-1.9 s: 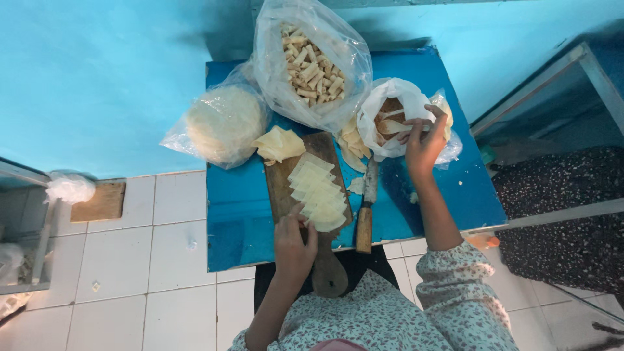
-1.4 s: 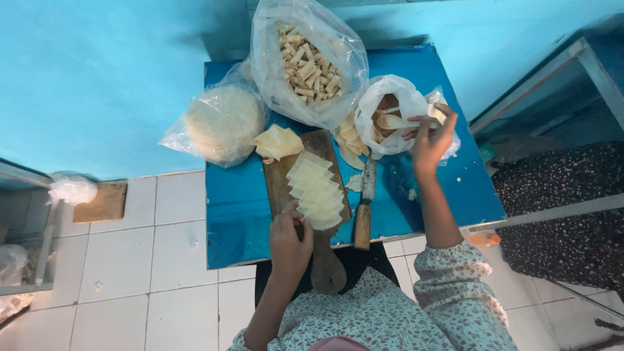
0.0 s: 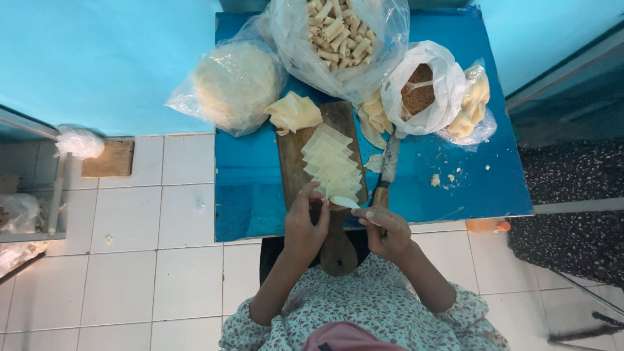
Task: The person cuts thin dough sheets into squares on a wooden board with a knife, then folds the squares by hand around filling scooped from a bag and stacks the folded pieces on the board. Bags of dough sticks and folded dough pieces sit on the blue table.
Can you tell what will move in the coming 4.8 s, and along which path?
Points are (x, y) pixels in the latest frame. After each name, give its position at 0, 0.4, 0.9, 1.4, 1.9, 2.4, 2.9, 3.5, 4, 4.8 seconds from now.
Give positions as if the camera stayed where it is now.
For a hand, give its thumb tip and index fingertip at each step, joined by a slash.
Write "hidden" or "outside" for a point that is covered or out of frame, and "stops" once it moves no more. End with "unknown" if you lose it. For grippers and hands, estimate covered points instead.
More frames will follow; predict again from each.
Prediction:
white plastic spoon: (353, 206) (357, 203) (373, 184) (412, 113) stops
left hand: (326, 203)/(317, 184) (327, 203)/(318, 184) (328, 206)/(323, 188) (332, 208)/(334, 191) (333, 210)/(334, 204) (333, 212)/(335, 203) (333, 213)/(334, 203) (330, 214)/(333, 204) (330, 215)/(334, 202) (324, 203)/(328, 197)
right hand: (364, 217)/(370, 213) (373, 216)/(383, 206) (398, 192)/(420, 187) (400, 161)/(424, 140) (355, 206)/(364, 184) (358, 206)/(366, 180) (343, 205)/(360, 190) (345, 220)/(350, 200) (343, 214)/(343, 194) (340, 201)/(345, 173)

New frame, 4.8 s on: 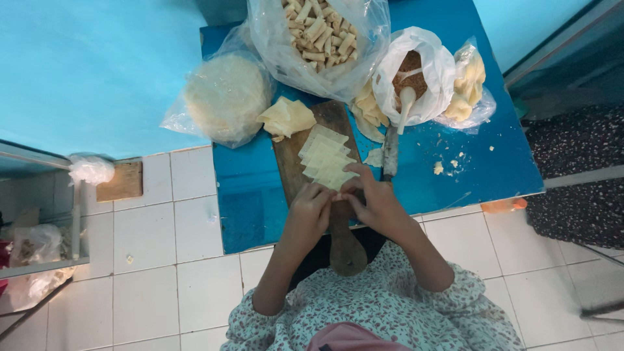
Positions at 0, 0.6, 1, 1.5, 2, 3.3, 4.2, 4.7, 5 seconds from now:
white plastic spoon: (406, 104) (406, 104) (406, 104) (406, 104) (406, 104) (406, 104) (429, 88) (410, 129) (359, 180)
thin dough wrapper: (338, 196) (339, 195) (336, 193) (337, 193) (332, 181) hidden hidden hidden hidden
left hand: (330, 202)/(333, 195) (332, 199)/(332, 193) (329, 194)/(329, 192) (329, 195)/(329, 188) (324, 184)/(325, 175) (332, 182)/(322, 171) (332, 194)/(317, 183) (327, 189)/(320, 179) (322, 188)/(312, 178)
right hand: (346, 198)/(348, 170) (347, 195)/(340, 167) (343, 198)/(339, 176) (343, 192)/(342, 182) (346, 203)/(339, 180) (409, 66)/(427, 46) (446, 86)/(449, 67) (442, 124)/(448, 108) (387, 175)/(389, 161)

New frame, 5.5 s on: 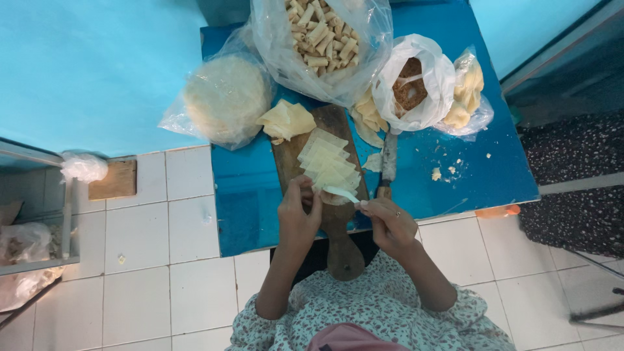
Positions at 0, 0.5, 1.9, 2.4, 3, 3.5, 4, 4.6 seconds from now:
white plastic spoon: (344, 194) (432, 103) (418, 102) stops
thin dough wrapper: (337, 193) (337, 193) (346, 189) stops
left hand: (319, 193)/(309, 181) (323, 196)/(320, 182) (340, 200)/(337, 196) (341, 202)/(342, 192) (341, 202)/(341, 192) (341, 202)/(341, 190) (344, 208)/(339, 192) (333, 196)/(338, 186)
right hand: (369, 207)/(365, 201) (444, 121)/(468, 100) (354, 190)/(375, 166) (356, 186)/(377, 159) (356, 192)/(375, 169) (351, 207)/(359, 181) (353, 198)/(348, 176) (352, 191)/(344, 168)

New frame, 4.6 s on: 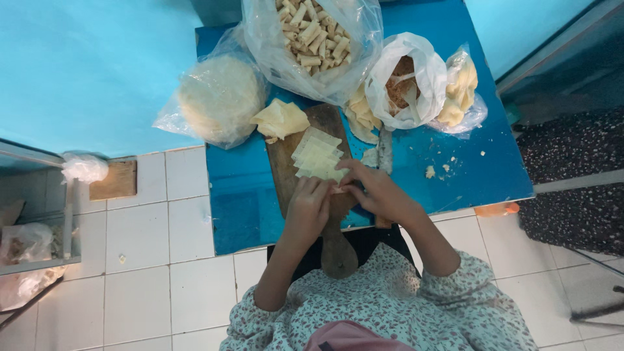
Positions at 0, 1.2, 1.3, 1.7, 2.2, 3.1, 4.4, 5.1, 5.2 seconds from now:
thin dough wrapper: (337, 188) (335, 187) (336, 185) (335, 184) (325, 171) (369, 144) hidden hidden hidden
left hand: (329, 194)/(334, 185) (330, 188)/(330, 183) (329, 190)/(331, 182) (327, 186)/(327, 182) (318, 176)/(319, 165) (320, 174)/(309, 156) (321, 189)/(304, 180) (313, 185)/(308, 174) (312, 183)/(306, 173)
right hand: (348, 189)/(339, 166) (340, 189)/(343, 174) (341, 189)/(342, 173) (343, 185)/(341, 173) (346, 185)/(335, 168) (364, 145)/(386, 144) (430, 90)/(441, 75) stops

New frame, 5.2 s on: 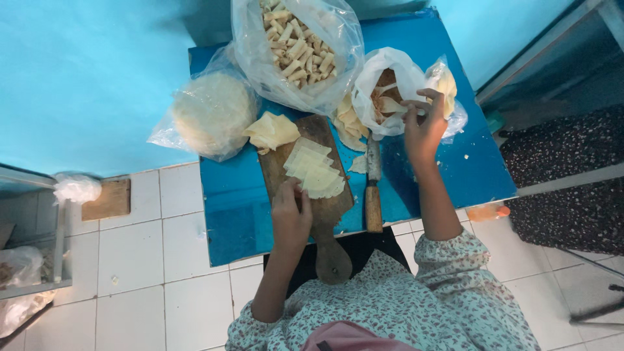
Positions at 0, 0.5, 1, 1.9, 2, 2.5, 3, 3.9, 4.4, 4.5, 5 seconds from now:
white plastic spoon: (396, 106) (387, 133) (331, 178) (374, 154) (396, 118) (382, 107) stops
left hand: (305, 192)/(299, 182) (306, 192)/(296, 177) (310, 190)/(300, 175) (316, 188)/(310, 173) (315, 189)/(312, 174) (322, 194)/(317, 176) (324, 196)/(319, 179) (322, 198)/(323, 188) (319, 193)/(319, 187) (318, 192)/(319, 187) (315, 186)/(316, 182)
right hand: (411, 102)/(422, 89) (408, 129)/(416, 118) (357, 181)/(362, 170) (391, 152)/(401, 144) (416, 126)/(429, 117) (347, 188)/(353, 168) (340, 191)/(348, 157) (339, 198)/(328, 173) (333, 193)/(325, 170) (332, 188)/(323, 166) (327, 184)/(320, 165)

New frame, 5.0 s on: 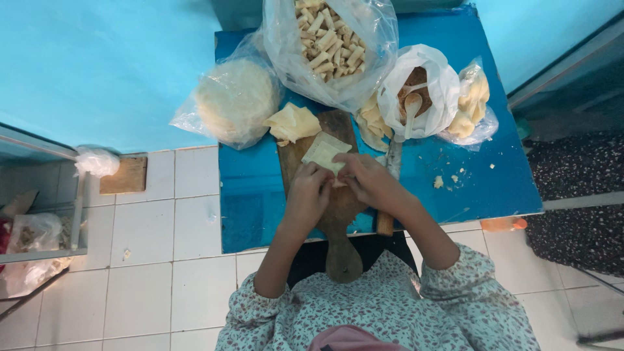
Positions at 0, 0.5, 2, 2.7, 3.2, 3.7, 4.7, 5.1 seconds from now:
thin dough wrapper: (337, 181) (339, 180) (335, 178) (331, 159) (355, 50) hidden hidden hidden
left hand: (330, 182)/(331, 179) (333, 185)/(334, 178) (327, 177)/(326, 173) (319, 169)/(321, 156) (317, 166)/(315, 153) (322, 177)/(311, 174) (316, 180)/(310, 177) (313, 181)/(310, 172)
right hand: (342, 182)/(338, 162) (346, 179)/(338, 157) (344, 181)/(341, 170) (346, 161)/(347, 144) (369, 65)/(374, 46) (402, 132)/(417, 112) (421, 106)/(433, 93) (441, 103)/(459, 93)

